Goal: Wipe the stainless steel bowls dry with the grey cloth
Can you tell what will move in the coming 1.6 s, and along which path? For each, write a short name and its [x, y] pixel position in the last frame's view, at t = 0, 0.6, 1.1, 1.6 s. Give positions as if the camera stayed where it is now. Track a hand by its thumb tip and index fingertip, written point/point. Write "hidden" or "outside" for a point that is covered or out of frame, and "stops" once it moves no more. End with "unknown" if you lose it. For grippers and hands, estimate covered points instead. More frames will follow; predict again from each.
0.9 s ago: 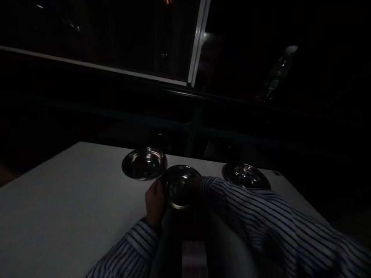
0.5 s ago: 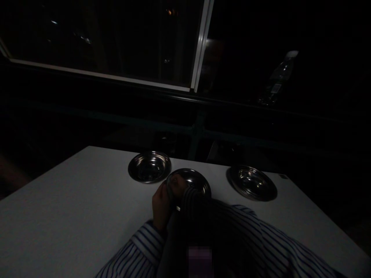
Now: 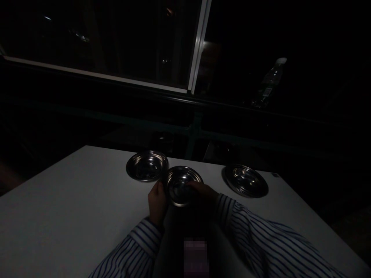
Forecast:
grey cloth: [184, 190] [183, 196] [182, 202] hidden
left hand: [162, 182]/[166, 179] [163, 188]/[166, 186] stops
right hand: [185, 195]/[182, 186] [191, 208]/[186, 204] [177, 211]/[170, 210] [178, 210]/[172, 206]

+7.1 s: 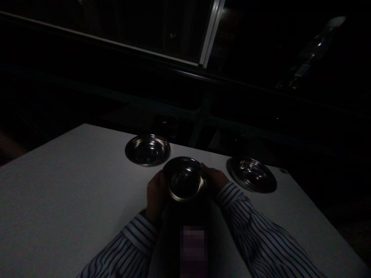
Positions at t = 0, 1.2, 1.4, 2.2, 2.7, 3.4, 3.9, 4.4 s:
grey cloth: hidden [210, 177] [200, 165] [200, 164] [199, 163] [188, 160] stops
right hand: [203, 175]/[197, 167] [210, 180]/[203, 179] [200, 169]/[195, 165] [203, 170]/[196, 167] [199, 167]/[195, 166] [177, 168]/[170, 165] [172, 170]/[170, 166] [175, 165]/[175, 162]

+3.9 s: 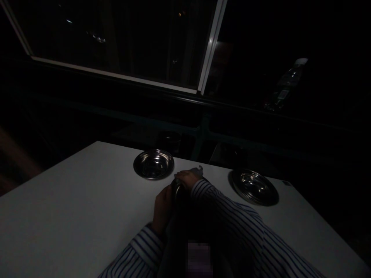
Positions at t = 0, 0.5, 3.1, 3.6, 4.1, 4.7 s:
grey cloth: [191, 174] [192, 175] hidden [225, 196] [243, 204] [235, 190]
left hand: [171, 186]/[178, 190] [168, 183]/[177, 189] [158, 182]/[170, 184] [162, 182]/[170, 185] [189, 191]/[188, 190] [232, 182]/[234, 190]

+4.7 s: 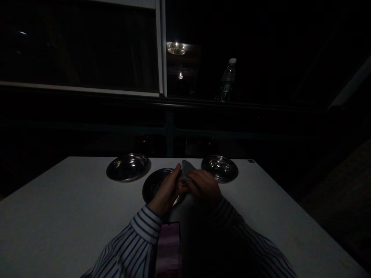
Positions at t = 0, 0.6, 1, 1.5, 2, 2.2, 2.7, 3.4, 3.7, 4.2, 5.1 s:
grey cloth: [188, 172] [198, 171] [205, 165] [193, 164] [195, 165] [197, 167] [209, 167] [216, 168] [218, 164] [205, 167] [201, 174]
left hand: [183, 166]/[188, 172] [193, 166]/[196, 163] [195, 170]/[196, 165] [194, 165]/[196, 165] [197, 166]/[201, 165] [194, 164]/[196, 165] [187, 169]/[185, 173] [202, 181]/[204, 166] [203, 182]/[206, 167] [200, 168]/[198, 167] [194, 163]/[193, 164]
right hand: [188, 181]/[184, 177] [205, 164]/[204, 154] [216, 156]/[213, 156] [205, 167]/[203, 162] [199, 170]/[195, 164] [207, 164]/[201, 164] [231, 154]/[226, 151] [225, 152]/[222, 149] [226, 151]/[225, 146] [210, 161]/[208, 154] [215, 166]/[210, 167]

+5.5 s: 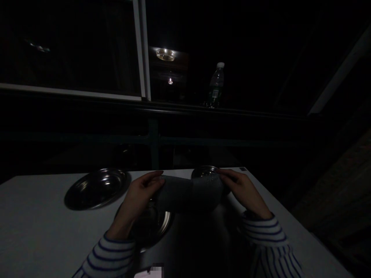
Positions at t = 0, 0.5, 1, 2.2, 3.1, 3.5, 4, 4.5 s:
stainless steel bowl: [144, 217] [144, 217] [144, 217] [144, 217] [144, 217] [144, 217] [142, 218] [147, 206]
grey cloth: [191, 194] [192, 183] [203, 184] [177, 212] [184, 190] [180, 192] [196, 180] [197, 183]
left hand: [166, 178]/[163, 174] [159, 174]/[159, 178] [181, 191]/[176, 179] unknown
right hand: [220, 175]/[213, 171] [230, 171]/[226, 171] [229, 166]/[224, 163] [194, 199]/[188, 180] [194, 180]/[191, 185] [190, 181]/[187, 176] [203, 167]/[200, 165] [200, 168]/[195, 166]

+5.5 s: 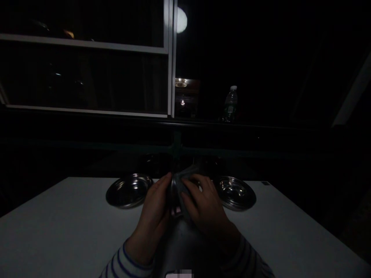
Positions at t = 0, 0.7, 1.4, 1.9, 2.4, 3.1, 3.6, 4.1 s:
stainless steel bowl: [181, 195] [175, 186] [179, 188] [178, 184] [175, 183] [180, 192] stops
grey cloth: [190, 182] [182, 179] [184, 179] [183, 179] [181, 180] [184, 188] [184, 188] [188, 188]
left hand: [173, 173]/[177, 173] [171, 171]/[173, 175] [177, 173]/[177, 178] [173, 172]/[174, 178] [167, 169]/[170, 174] [175, 172]/[180, 186] stops
right hand: [184, 194]/[180, 180] [173, 196]/[169, 185] [180, 192]/[174, 183] [176, 196]/[171, 187] [170, 201]/[165, 194] [187, 188]/[182, 177] stops

